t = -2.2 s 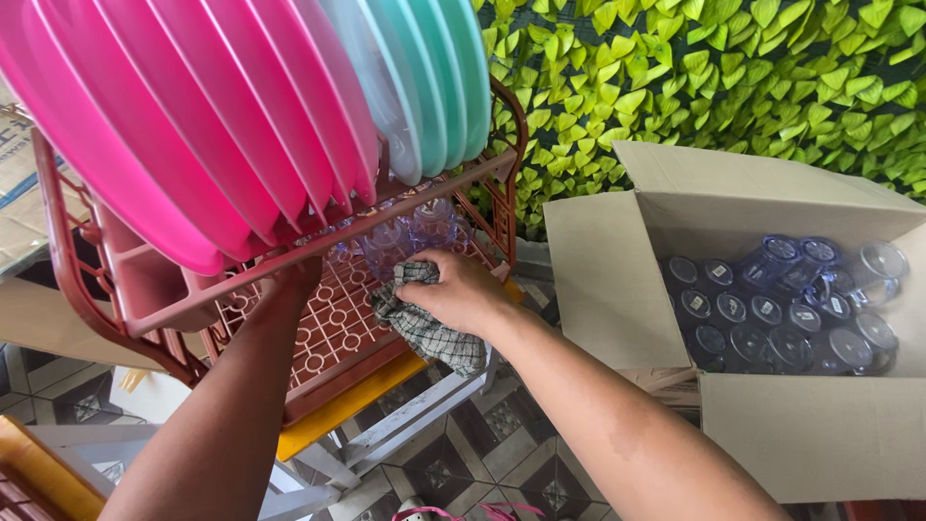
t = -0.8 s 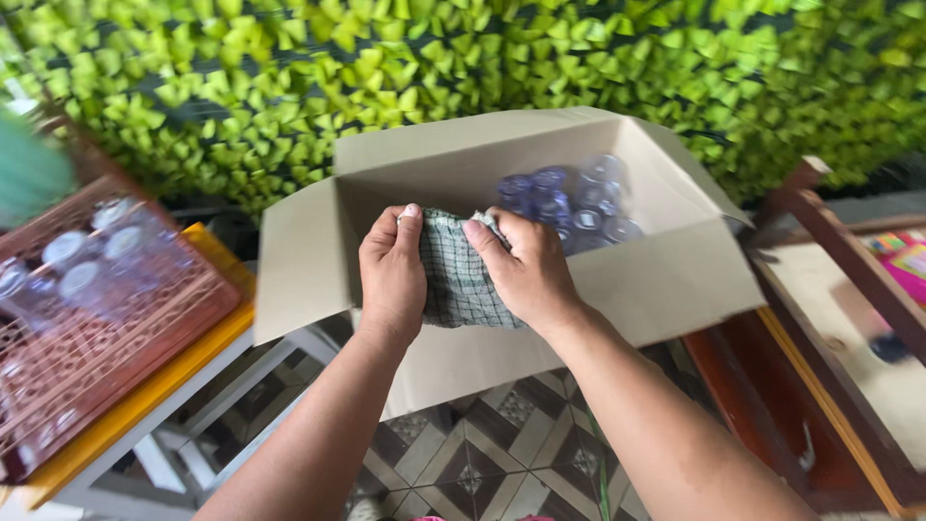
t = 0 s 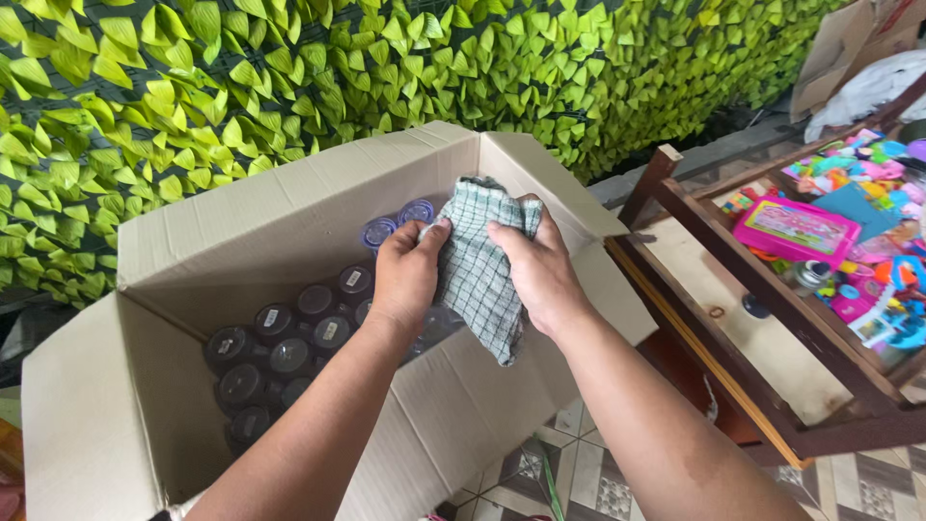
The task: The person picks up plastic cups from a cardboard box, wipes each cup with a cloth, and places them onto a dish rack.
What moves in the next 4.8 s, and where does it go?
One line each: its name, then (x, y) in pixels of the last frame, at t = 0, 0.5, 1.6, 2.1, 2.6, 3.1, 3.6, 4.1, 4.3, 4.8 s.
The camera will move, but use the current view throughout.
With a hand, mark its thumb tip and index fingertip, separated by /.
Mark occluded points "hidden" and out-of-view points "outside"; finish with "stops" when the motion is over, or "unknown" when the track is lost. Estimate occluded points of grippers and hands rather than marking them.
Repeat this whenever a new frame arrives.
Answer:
green checkered cloth: (480, 266) (451, 224) (411, 196) (316, 198) (186, 250) (234, 210) (254, 229) (181, 260) (173, 243) (166, 227)
clear purple plastic cup with handle: (380, 237) (372, 237) (331, 242) (235, 300) (174, 333) (234, 300) (164, 262) (81, 304) (154, 317) (122, 294)
left hand: (441, 223)/(445, 245) (396, 246)/(358, 230) (342, 236)/(273, 204) (180, 274)/(110, 259) (57, 320)/(108, 291) (176, 267)/(149, 244) (73, 236)/(116, 244) outside/(25, 252) (39, 292)/(89, 253) (26, 275)/(65, 253)
right hand: (493, 223)/(495, 204) (456, 183)/(455, 176) (408, 160)/(397, 153) (322, 128)/(276, 141) (186, 172)/(152, 191) (205, 176)/(169, 215) (250, 242)/(222, 259) (181, 283)/(135, 280) (143, 255)/(101, 235) (146, 237)/(114, 232)

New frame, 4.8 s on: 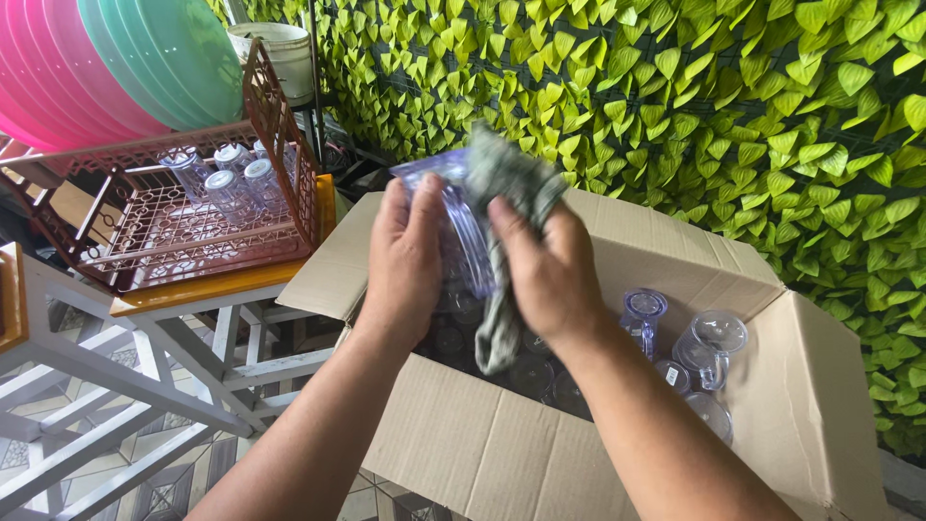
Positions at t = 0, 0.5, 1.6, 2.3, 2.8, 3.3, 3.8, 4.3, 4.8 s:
green checkered cloth: (509, 210) (523, 180) (553, 180) (557, 173) (533, 180) (537, 157) (551, 163) (536, 205) (558, 179)
clear purple plastic cup with handle: (454, 224) (473, 230) (520, 239) (515, 221) (522, 245) (506, 212) (513, 215) (439, 195) (453, 206)
left hand: (432, 182)/(453, 182) (456, 190)/(464, 179) (520, 252)/(503, 195) (501, 217)/(494, 186) (494, 204)/(494, 185) (532, 217)/(482, 178) (548, 220)/(491, 165) (415, 157)/(407, 157) (424, 166)/(420, 167)
right hand: (497, 209)/(484, 192) (518, 190)/(483, 189) (565, 186)/(529, 188) (576, 163)/(537, 162) (556, 182)/(511, 191) (562, 165)/(515, 178) (555, 176)/(517, 180) (540, 210)/(539, 187) (514, 196)/(567, 163)

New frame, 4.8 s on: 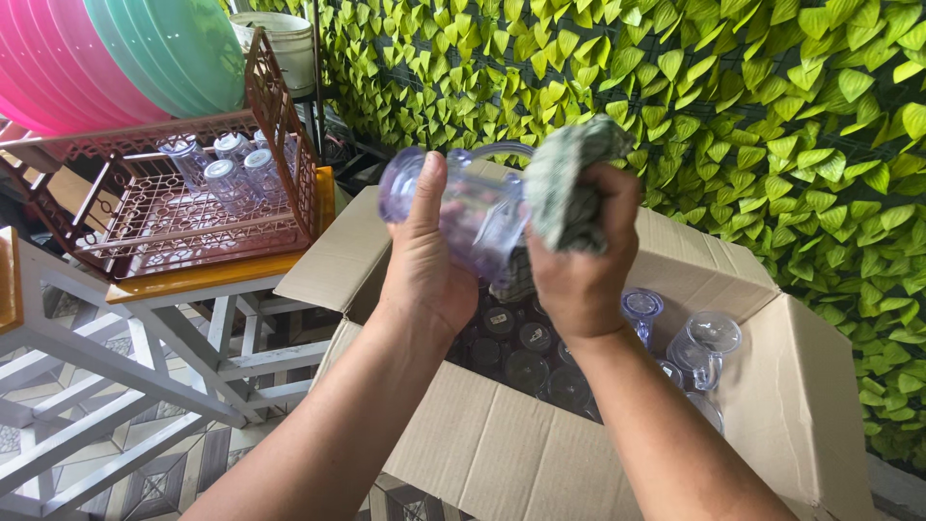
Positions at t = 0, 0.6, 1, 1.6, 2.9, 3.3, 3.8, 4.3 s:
green checkered cloth: (567, 185) (564, 199) (551, 211) (528, 225) (658, 230) (666, 256) (640, 237) (535, 214)
clear purple plastic cup with handle: (460, 210) (478, 199) (462, 218) (454, 217) (575, 233) (583, 253) (551, 229) (420, 191)
left hand: (433, 169)/(427, 169) (412, 173)/(453, 178) (443, 210)/(479, 187) (479, 186)/(448, 173) (592, 203)/(574, 187) (540, 222)/(579, 229) (529, 214)/(498, 220) (415, 169)/(404, 169)
right hand: (523, 202)/(576, 170) (524, 210)/(551, 173) (512, 221)/(528, 180) (506, 230)/(530, 204) (618, 241)/(647, 196) (633, 262)/(658, 229) (603, 242)/(627, 216) (526, 247)/(542, 203)

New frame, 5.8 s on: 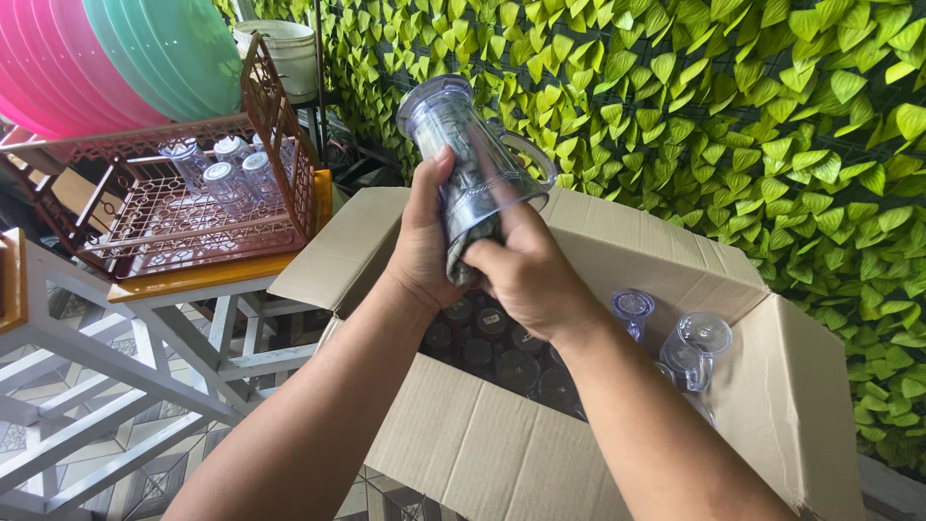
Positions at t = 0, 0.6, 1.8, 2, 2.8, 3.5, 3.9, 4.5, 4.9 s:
green checkered cloth: (466, 188) (462, 194) (465, 180) (480, 167) (451, 183) (447, 145) (445, 183) (465, 177) (460, 192)
clear purple plastic cup with handle: (463, 159) (447, 170) (464, 152) (463, 157) (445, 164) (444, 142) (431, 165) (449, 167) (446, 182)
left hand: (440, 149)/(492, 157) (433, 148)/(453, 146) (435, 118)/(493, 117) (442, 123)/(477, 121) (403, 148)/(451, 142) (351, 107)/(464, 102) (408, 132)/(446, 112) (436, 138)/(467, 123) (422, 147)/(466, 144)
right hand: (470, 252)/(470, 137) (476, 250)/(458, 165) (482, 235)/(463, 150) (483, 224)/(457, 157) (460, 235)/(444, 152) (467, 225)/(446, 167) (450, 241)/(443, 198) (465, 243)/(454, 192) (455, 251)/(451, 187)

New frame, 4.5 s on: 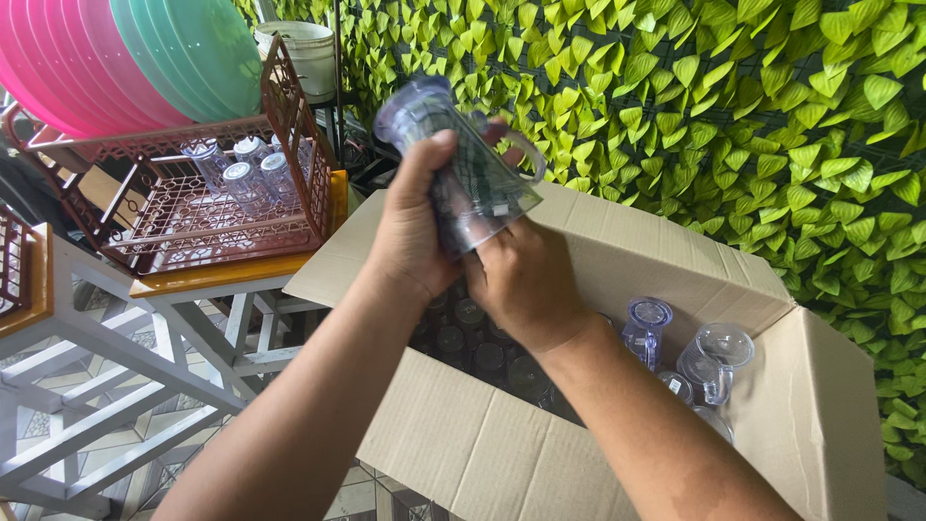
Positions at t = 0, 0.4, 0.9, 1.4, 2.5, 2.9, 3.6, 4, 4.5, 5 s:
green checkered cloth: (470, 174) (466, 189) (483, 161) (516, 229) (465, 183) (475, 175) (421, 171) (410, 229) (500, 236) (598, 263)
clear purple plastic cup with handle: (454, 164) (451, 179) (477, 153) (388, 163) (437, 213) (439, 212) (414, 230) (392, 213) (458, 218) (535, 286)
left hand: (440, 134)/(473, 120) (427, 142)/(472, 141) (398, 152)/(442, 145) (346, 130)/(396, 131) (478, 222)/(432, 165) (468, 238)/(427, 169) (430, 262)/(415, 176) (387, 175)/(417, 169) (469, 188)/(479, 168) (538, 312)/(522, 227)
right hand: (470, 240)/(459, 189) (460, 248)/(456, 184) (492, 212)/(486, 182) (541, 253)/(537, 215) (461, 236)/(460, 176) (455, 206)/(460, 149) (416, 176)/(408, 146) (404, 257)/(418, 194) (494, 286)/(506, 209) (601, 272)/(585, 219)

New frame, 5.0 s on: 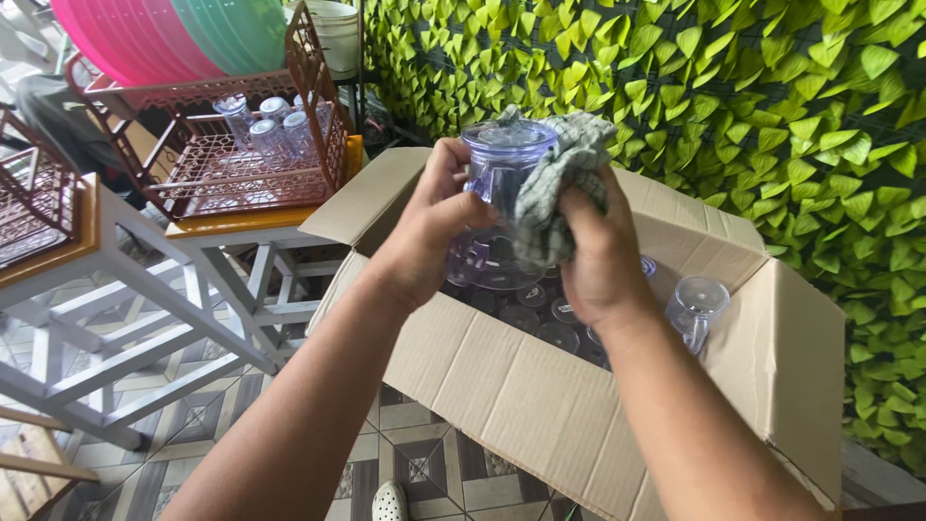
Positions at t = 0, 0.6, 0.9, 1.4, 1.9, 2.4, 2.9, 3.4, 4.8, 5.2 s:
green checkered cloth: (558, 181) (516, 192) (540, 169) (519, 194) (510, 232) (436, 182) (333, 198) (444, 252) (293, 209) (290, 229)
clear purple plastic cup with handle: (503, 200) (462, 221) (482, 213) (456, 195) (448, 225) (334, 159) (263, 174) (356, 213) (199, 202) (186, 239)
left hand: (501, 213)/(496, 151) (417, 160)/(405, 153) (525, 220)/(466, 154) (483, 179)/(459, 147) (458, 195)/(462, 169) (342, 134)/(326, 92) (275, 156)/(286, 117) (376, 212)/(387, 155) (151, 159)/(221, 165) (154, 197)/(192, 173)
right hand: (558, 185)/(550, 145) (513, 204)/(508, 154) (542, 187)/(520, 160) (502, 238)/(512, 177) (490, 222)/(492, 154) (443, 150)/(444, 87) (325, 164)/(324, 97) (431, 195)/(402, 155) (318, 184)/(312, 116) (267, 187)/(255, 171)

